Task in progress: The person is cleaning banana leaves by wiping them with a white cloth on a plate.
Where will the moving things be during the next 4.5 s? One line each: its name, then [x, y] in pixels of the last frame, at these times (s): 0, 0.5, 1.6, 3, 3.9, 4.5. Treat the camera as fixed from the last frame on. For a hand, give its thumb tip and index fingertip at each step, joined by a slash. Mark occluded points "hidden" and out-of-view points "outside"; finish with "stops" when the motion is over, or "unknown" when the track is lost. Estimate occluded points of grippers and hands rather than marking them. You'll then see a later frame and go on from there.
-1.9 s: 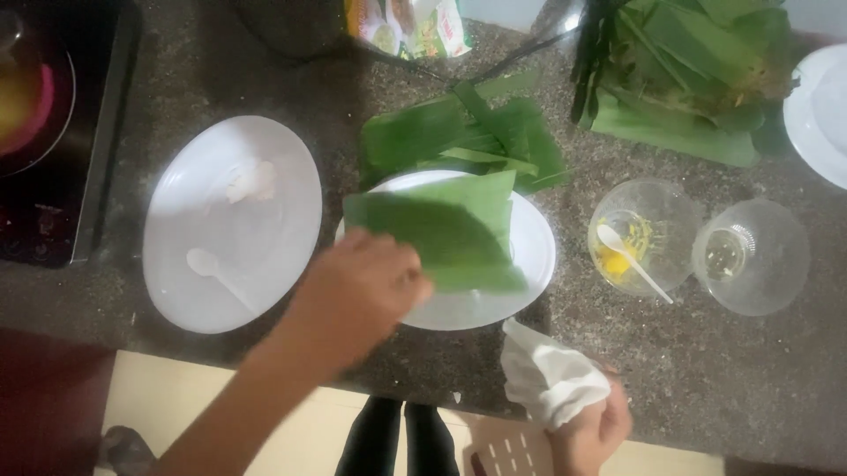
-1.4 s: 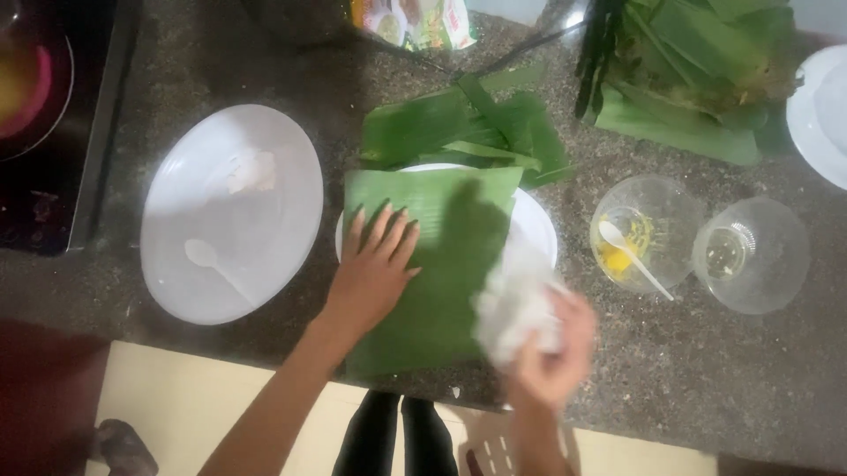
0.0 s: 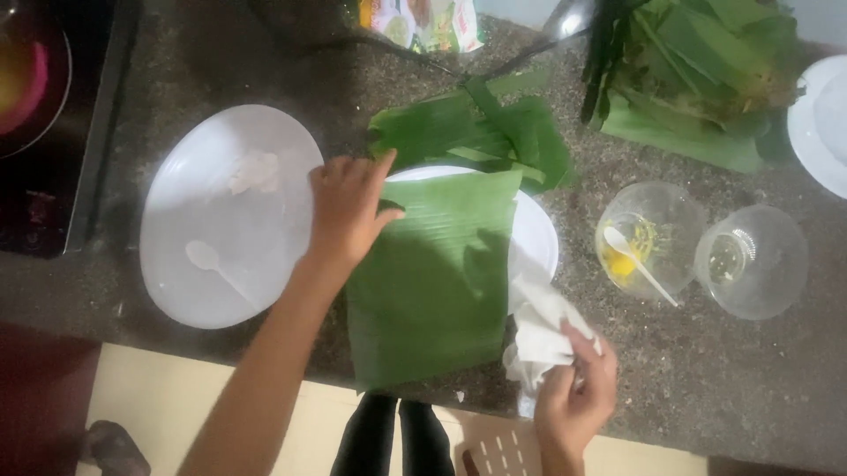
white cloth: [543, 341] [546, 354] [446, 250] [434, 229] [719, 354] [696, 380]
large banana leaf: [431, 275] [425, 282] [431, 196] [441, 216] [446, 228] [409, 227]
left hand: [397, 216]/[387, 159] [396, 206]/[400, 208] [434, 289]/[427, 249] [444, 322]/[445, 294] [406, 319]/[436, 304] [369, 153]/[381, 138]
right hand: [572, 367]/[563, 328] [578, 385]/[569, 344] [474, 279]/[468, 265] [435, 257]/[421, 242] [711, 350]/[730, 283] [723, 404]/[716, 357]

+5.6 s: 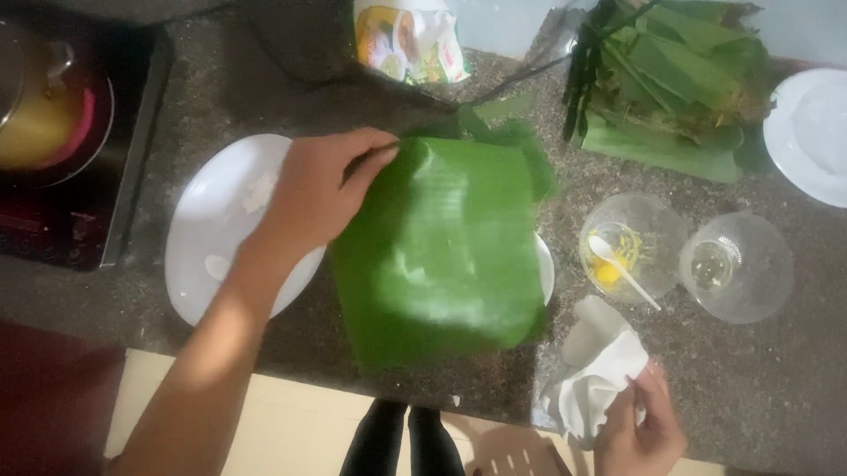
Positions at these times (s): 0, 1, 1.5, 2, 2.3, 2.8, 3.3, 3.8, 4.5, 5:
white cloth: [596, 370] [404, 249] [497, 254] [450, 254] [541, 285] [531, 311] [516, 280] [432, 250] [441, 263] [442, 264]
large banana leaf: [439, 251] [452, 265] [430, 267] [428, 261] [450, 270] [441, 278] [437, 284] [391, 156] stops
small banana leaf piece: [415, 146] [415, 146] [415, 146] [415, 146] [415, 146] [415, 146] [415, 146] [415, 146] [415, 146] [520, 146]
left hand: [392, 158]/[404, 145] [409, 305]/[405, 289] [418, 301]/[429, 267] [419, 305]/[422, 273] [428, 264]/[432, 214] [420, 241]/[419, 226] [435, 259]/[428, 236] [381, 123]/[391, 98] [509, 166]/[524, 148] [520, 146]/[514, 149]
right hand: [628, 389]/[626, 367] [418, 271]/[407, 249] [508, 271]/[501, 255] [465, 284]/[456, 262] [548, 317]/[558, 290] [558, 339]/[559, 314] [543, 308]/[538, 279] [438, 268]/[429, 258] [444, 282]/[446, 277] [445, 282]/[448, 277]

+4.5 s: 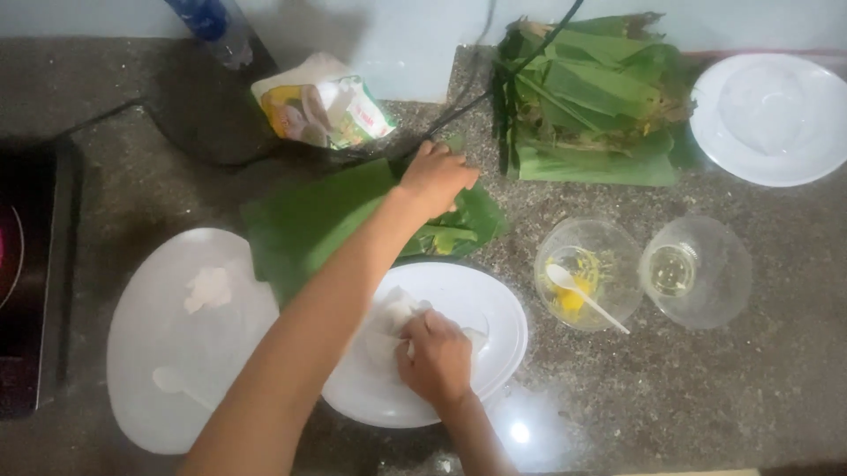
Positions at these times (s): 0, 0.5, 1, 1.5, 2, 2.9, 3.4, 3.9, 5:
white cloth: [404, 324] [405, 326] [402, 315] [557, 384] [468, 391] [471, 316] [514, 342] [391, 315] [459, 292]
small banana leaf piece: [443, 218] [448, 213] [419, 212] [396, 354] [398, 342] [382, 364] [406, 359] [416, 345] [383, 388]
left hand: [453, 210]/[464, 190] [455, 195]/[448, 202] [394, 184]/[394, 172] [345, 367]/[347, 351] [370, 353]/[359, 342] [357, 354]/[361, 347] [347, 390]/[385, 354] [384, 383]/[387, 346] [391, 382]/[390, 347]
right hand: [411, 344]/[412, 338] [412, 344]/[413, 338] [406, 330]/[408, 327] [597, 387]/[599, 372] [497, 397]/[488, 371] [498, 321]/[479, 306] [552, 369]/[541, 347] [417, 341]/[399, 321] [465, 315]/[459, 298]

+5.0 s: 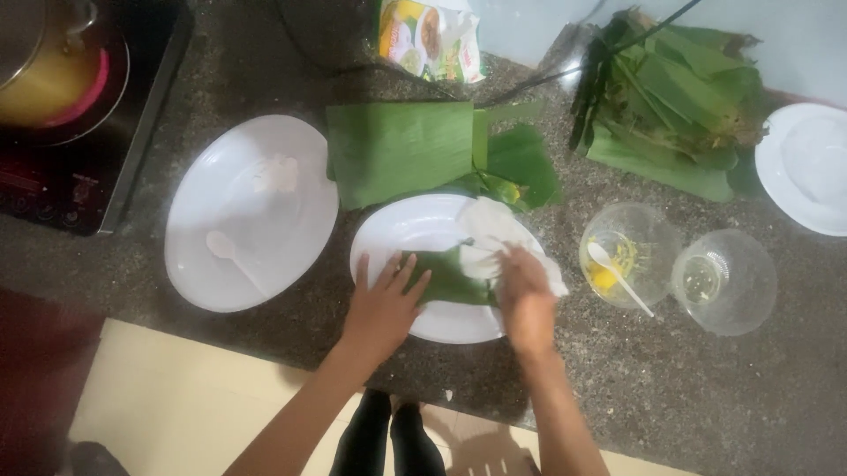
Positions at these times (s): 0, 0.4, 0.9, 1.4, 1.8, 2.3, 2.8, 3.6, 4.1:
white cloth: [503, 245] [431, 258] [520, 249] [550, 296] [410, 232] [561, 270] [469, 257] [515, 272] [474, 236]
small banana leaf piece: [450, 275] [487, 270] [455, 282] [488, 276] [488, 276] [470, 276] [441, 286] [453, 286] [448, 277]
narrow dark banana leaf strip: hidden hidden hidden [438, 230] [468, 235] [439, 241] [420, 242] [435, 254] [423, 251]
left hand: [423, 303]/[428, 274] [414, 296]/[418, 288] [406, 288]/[407, 290] [391, 237]/[389, 214] [420, 289]/[419, 270] [437, 292]/[427, 262] [420, 294]/[418, 263] [395, 309]/[433, 283] [399, 313]/[435, 283]
right hand: [504, 266]/[501, 251] [441, 292]/[429, 275] [542, 290]/[531, 263] [564, 332]/[565, 305] [420, 265]/[411, 238] [583, 305]/[575, 268] [463, 309]/[459, 276] [504, 297]/[513, 292] [476, 280]/[462, 259]

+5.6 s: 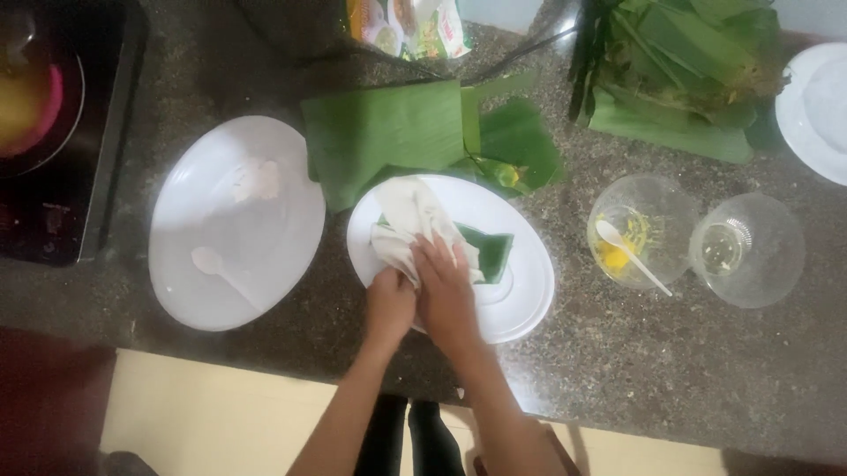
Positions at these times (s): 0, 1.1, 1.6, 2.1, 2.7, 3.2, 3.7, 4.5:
white cloth: [416, 230] [444, 237] [522, 285] [499, 276] [460, 261] stops
small banana leaf piece: hidden [440, 285] [452, 263] [455, 256] [349, 115] [371, 113] stops
narrow dark banana leaf strip: [466, 249] [378, 218] [378, 218] [378, 218] [378, 218] [386, 199] [373, 133] [373, 133]
dark rectangular banana leaf: [517, 140] [517, 140] [517, 140] [517, 140] [517, 140] [517, 140] [517, 140] [551, 137]
left hand: [405, 272]/[412, 274] [378, 321]/[423, 307] [432, 302]/[421, 289] [445, 282]/[432, 250] [377, 174]/[375, 132] [333, 197]/[336, 198] [455, 136]/[455, 115] [551, 111]/[554, 77]
right hand: [423, 276]/[416, 244] [464, 294]/[455, 268] [551, 308]/[540, 295] [529, 311]/[518, 296] [479, 276]/[471, 266] stops

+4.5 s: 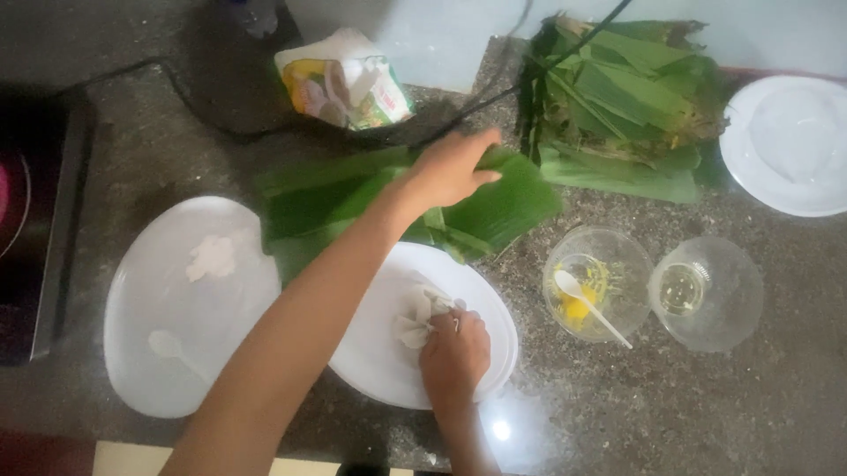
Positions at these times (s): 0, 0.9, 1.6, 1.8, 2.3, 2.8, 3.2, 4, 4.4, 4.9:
white cloth: [423, 315] [517, 403] [463, 309] [481, 316] [408, 301] [368, 314] [455, 296] [507, 335] [374, 290] [488, 310]
dark rectangular banana leaf: [500, 201] [394, 340] [396, 333] [399, 334] [408, 330] [423, 333] [398, 329] [390, 311] [427, 317] [408, 313]
left hand: [496, 178]/[498, 142] [348, 353]/[329, 336] [354, 334]/[356, 348] [347, 334]/[349, 351] [359, 340]/[357, 357] [362, 350]/[365, 352] [354, 345]/[354, 358] [426, 363]/[422, 323] [374, 346]/[375, 315] [374, 344]/[370, 308]
right hand: [446, 334]/[438, 323] [563, 406]/[552, 385] [483, 356]/[445, 323] [482, 351]/[475, 326] [411, 343]/[400, 310] [381, 361]/[367, 332] [468, 335]/[455, 315] [528, 387]/[519, 355] [366, 327]/[356, 293] [483, 344]/[468, 312]

